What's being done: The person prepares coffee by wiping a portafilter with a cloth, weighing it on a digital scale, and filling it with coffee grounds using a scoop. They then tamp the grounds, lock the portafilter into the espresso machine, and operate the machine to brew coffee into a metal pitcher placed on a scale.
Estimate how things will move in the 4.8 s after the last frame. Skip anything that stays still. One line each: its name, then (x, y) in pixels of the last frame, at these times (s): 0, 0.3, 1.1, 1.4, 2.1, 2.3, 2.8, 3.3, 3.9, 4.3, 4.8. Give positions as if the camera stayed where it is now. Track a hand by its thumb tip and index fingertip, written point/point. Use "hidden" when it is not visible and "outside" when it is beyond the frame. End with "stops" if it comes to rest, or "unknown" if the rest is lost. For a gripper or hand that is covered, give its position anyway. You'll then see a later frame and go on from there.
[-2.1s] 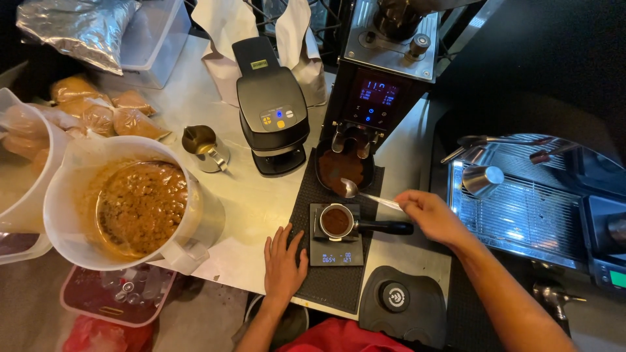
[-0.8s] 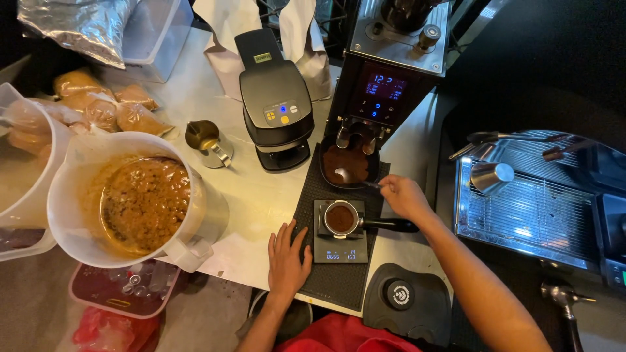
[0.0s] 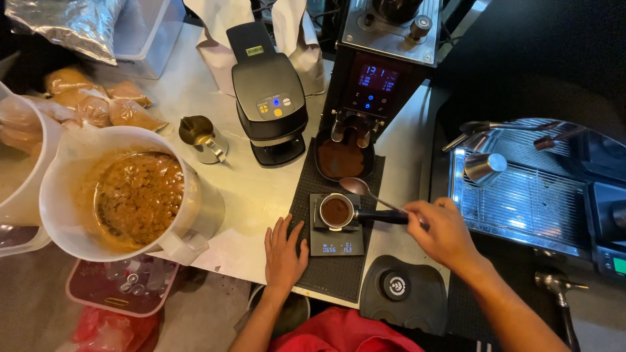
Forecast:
metal spoon: (376, 198) (368, 180) (357, 171) stops
black-handled portafilter with coffee grounds: (356, 214) (356, 214) (356, 213) (405, 267) outside outside outside outside outside outside outside
metal dosing ring: (335, 209) (335, 209) (336, 205) (393, 245) (431, 341) (426, 336) (446, 322) (433, 293) stops
round black coffee distributor: (395, 286) (395, 286) (395, 286) (395, 286) (395, 286) (395, 286) (395, 286) (399, 290) (431, 341) stops
left hand: (303, 240)/(302, 223) (304, 240)/(302, 224) (299, 239)/(300, 222) (295, 243)/(295, 225) outside/(458, 338) outside/(461, 333) (457, 351)/(468, 310) (400, 312)/(408, 277) outside/(439, 325) outside outside/(439, 325)
right hand: (407, 217)/(402, 215) (396, 197)/(391, 193) (367, 206)/(381, 232) (415, 267)/(412, 297) outside outside outside stops

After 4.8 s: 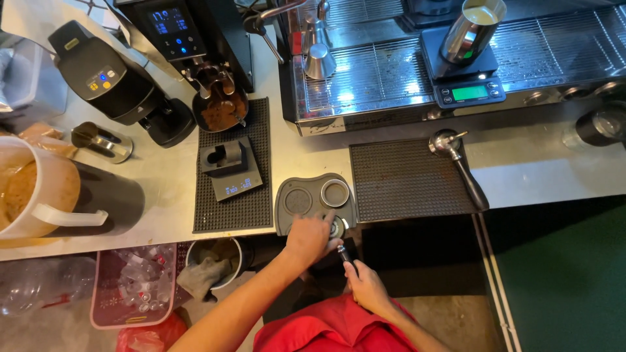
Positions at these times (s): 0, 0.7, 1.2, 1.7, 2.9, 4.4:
black-handled portafilter with coffee grounds: (341, 247) (340, 244) (341, 250) (268, 191) (147, 117) (255, 182)
round black coffee distributor: (333, 228) (309, 197) stops
left hand: (340, 242)/(335, 213) (316, 215)/(316, 184) (358, 248)/(352, 231) (260, 212)/(218, 192) (207, 201)/(201, 182) (228, 206)/(237, 199)
right hand: (347, 262)/(347, 277) (347, 261)/(349, 277) (345, 263)/(352, 276) (281, 209)/(281, 221) (146, 121)/(157, 129) (257, 193)/(252, 203)

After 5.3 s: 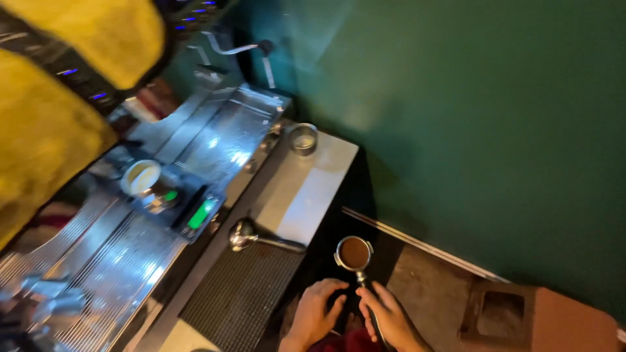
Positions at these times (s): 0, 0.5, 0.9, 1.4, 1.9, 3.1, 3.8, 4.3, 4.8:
black-handled portafilter with coffee grounds: (359, 273) (358, 210) (301, 170) (209, 135) (169, 147) (204, 100) (216, 100) stops
black scale with green display: (186, 205) (186, 205) (186, 205) (186, 205) (186, 205) (186, 205) (191, 205) (192, 204) (218, 174)
steel pitcher with green sticker: (150, 186) (150, 186) (150, 186) (150, 186) (150, 186) (150, 186) (156, 184) (157, 182) (185, 150)
left hand: (343, 298)/(348, 289) (335, 229)/(339, 226) (298, 207)/(299, 202) (291, 231)/(287, 225) (284, 231)/(282, 225) (266, 208)/(266, 202) (202, 236)/(173, 237) (204, 233)/(174, 234) (230, 202)/(202, 203)
right hand: (361, 289)/(355, 296) (362, 219)/(355, 228) (311, 180)/(306, 187) (224, 153)/(212, 154) (168, 142)/(166, 142) (229, 113)/(194, 87) (211, 189)/(209, 176) (215, 189)/(211, 176) (243, 160)/(236, 154)

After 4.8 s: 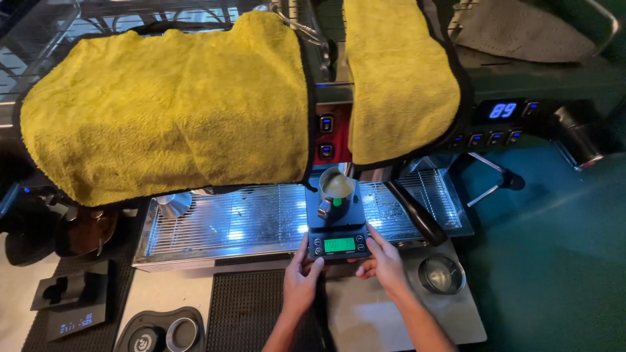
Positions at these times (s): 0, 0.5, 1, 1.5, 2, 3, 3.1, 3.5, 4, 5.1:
empty black-handled portafilter: (308, 289) (308, 289) (308, 289) (308, 289) (310, 292) (315, 296) (314, 295) (330, 295) (308, 323) outside
metal dosing ring: (182, 334) (182, 334) (182, 334) (182, 334) (182, 334) (182, 334) (182, 334) (182, 334) (182, 334) outside
black scale with green display: (337, 230) (352, 228) stops
steel pitcher with green sticker: (335, 194) (352, 197) stops
left hand: (321, 260)/(305, 233) (338, 258)/(319, 231) (322, 295)/(320, 282) (316, 300)/(301, 286) (318, 253)/(308, 242) (313, 319)/(305, 303) (314, 319)/(306, 307) (331, 325)/(326, 317) outside outside/(168, 339)
right hand: (367, 240)/(369, 223) (384, 238)/(382, 220) (407, 253)/(400, 241) (448, 227)/(446, 211) (472, 175)/(520, 124) (320, 331)/(324, 316) (322, 334)/(323, 311) (342, 322)/(335, 311) (317, 336)/(320, 331) outside

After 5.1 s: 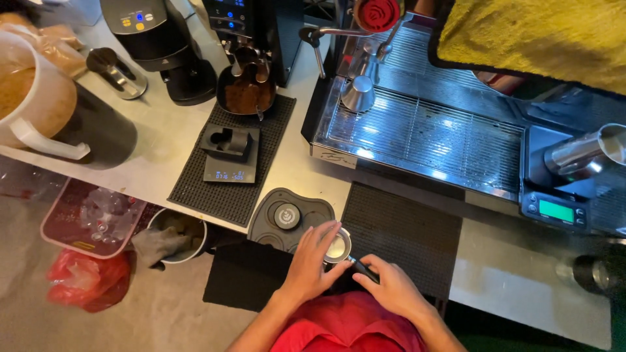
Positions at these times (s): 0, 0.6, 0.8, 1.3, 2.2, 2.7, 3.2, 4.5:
empty black-handled portafilter: (351, 261) (279, 172) (247, 148) (236, 139) (242, 140) stops
metal dosing ring: (335, 244) (256, 161) (223, 133) (213, 131) (218, 133) stops
black scale with portafilter cradle and blue digits: (231, 154) (231, 154) (231, 161) stops
left hand: (349, 263)/(339, 225) (227, 193)/(209, 173) (214, 167)/(197, 133) (215, 160)/(214, 123) (194, 189)/(192, 168) (245, 222)/(252, 220) (306, 248)/(315, 242) (482, 294)/(495, 275)
right hand: (353, 275)/(358, 273) (281, 183)/(286, 172) (249, 156)/(255, 148) (226, 137)/(241, 134) (252, 199)/(265, 176) (271, 212)/(278, 197) (334, 256)/(351, 244) (513, 305)/(529, 296)

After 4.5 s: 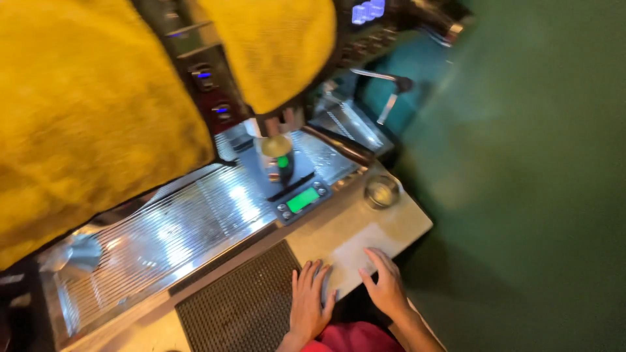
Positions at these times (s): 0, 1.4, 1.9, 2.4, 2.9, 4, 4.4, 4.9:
narrow folded yellow towel: (274, 44) (274, 44) (274, 44) (274, 44) (274, 44) (274, 44) outside outside
left hand: (335, 292)/(329, 268) (322, 269)/(309, 261) (322, 268)/(310, 261) (321, 268)/(311, 261) (322, 270)/(311, 261) (134, 89)/(90, 59) (328, 69)/outside (313, 89)/(299, 7)

